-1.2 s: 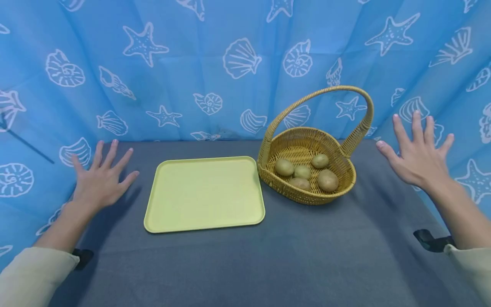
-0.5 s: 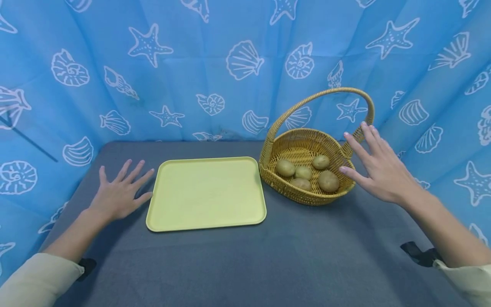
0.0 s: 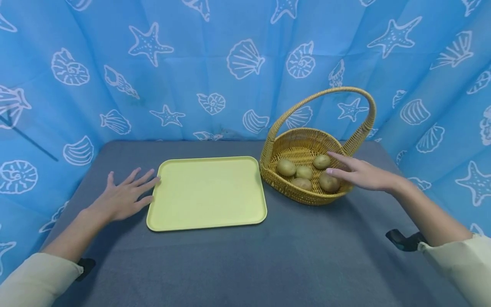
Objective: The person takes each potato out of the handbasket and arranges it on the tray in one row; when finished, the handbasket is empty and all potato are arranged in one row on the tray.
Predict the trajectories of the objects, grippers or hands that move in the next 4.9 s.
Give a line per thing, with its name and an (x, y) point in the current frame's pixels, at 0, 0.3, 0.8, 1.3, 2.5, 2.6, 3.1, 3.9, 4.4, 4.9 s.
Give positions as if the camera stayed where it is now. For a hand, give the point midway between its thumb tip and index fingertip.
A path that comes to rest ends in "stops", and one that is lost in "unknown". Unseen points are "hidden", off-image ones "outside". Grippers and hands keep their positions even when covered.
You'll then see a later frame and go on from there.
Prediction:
large brown potato: (329, 182) (329, 182) (329, 181) (324, 181) (323, 173) (319, 171) (281, 183) (200, 210) (167, 216) (165, 216)
right hand: (332, 161) (329, 167) (332, 170) (330, 175) (327, 169) (323, 169) (284, 181) (204, 207) (172, 213) (171, 208)

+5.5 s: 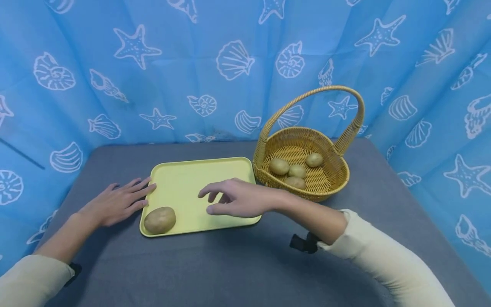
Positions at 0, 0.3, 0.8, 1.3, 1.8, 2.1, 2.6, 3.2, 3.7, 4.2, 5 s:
small yellow potato: (314, 159) (314, 159) (314, 159) (314, 159) (314, 160) (313, 160) (311, 157) (300, 152) (262, 182) (219, 206) (185, 221)
right hand: (208, 205) (268, 174) (314, 139) (317, 142) (318, 151) (316, 156) (313, 154) (303, 149) (265, 180) (220, 206) (186, 221)

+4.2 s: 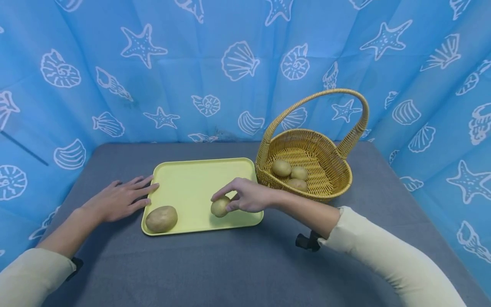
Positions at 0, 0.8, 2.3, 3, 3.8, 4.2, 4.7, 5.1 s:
small yellow potato: (222, 206) (187, 220) stops
right hand: (223, 207) (189, 220) (282, 179) (305, 165) (303, 169) (303, 171) (304, 171) (308, 168)

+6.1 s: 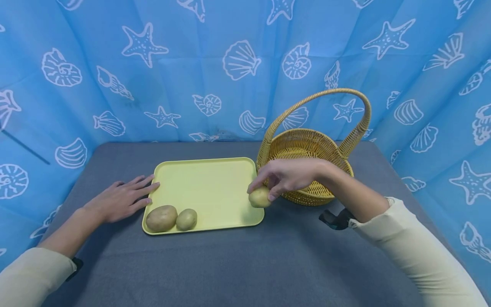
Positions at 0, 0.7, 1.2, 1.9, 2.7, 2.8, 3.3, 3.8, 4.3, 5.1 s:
round yellow potato: (261, 197) (222, 215) (207, 218) stops
right hand: (263, 197) (223, 217) (209, 218) (230, 204) (294, 174) (297, 175) (298, 178) (300, 183) (298, 183) (295, 175)

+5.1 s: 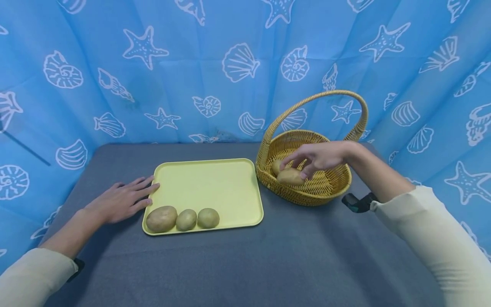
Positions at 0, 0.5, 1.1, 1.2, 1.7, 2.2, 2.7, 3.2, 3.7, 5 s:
oblong brown potato: (291, 177) (260, 190) (239, 209) (237, 212) (228, 217) stops
right hand: (293, 175) (264, 187) (243, 207) (240, 210) (234, 217) (236, 216) (251, 200) (286, 176) (288, 159) (283, 165)

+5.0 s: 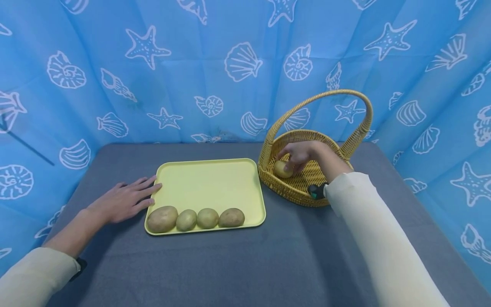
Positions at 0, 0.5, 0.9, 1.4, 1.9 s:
oval yellow potato: (283, 169) (288, 165) (287, 168) (265, 196) (256, 207)
right hand: (286, 165) (291, 162) (289, 164) (266, 193) (256, 206)

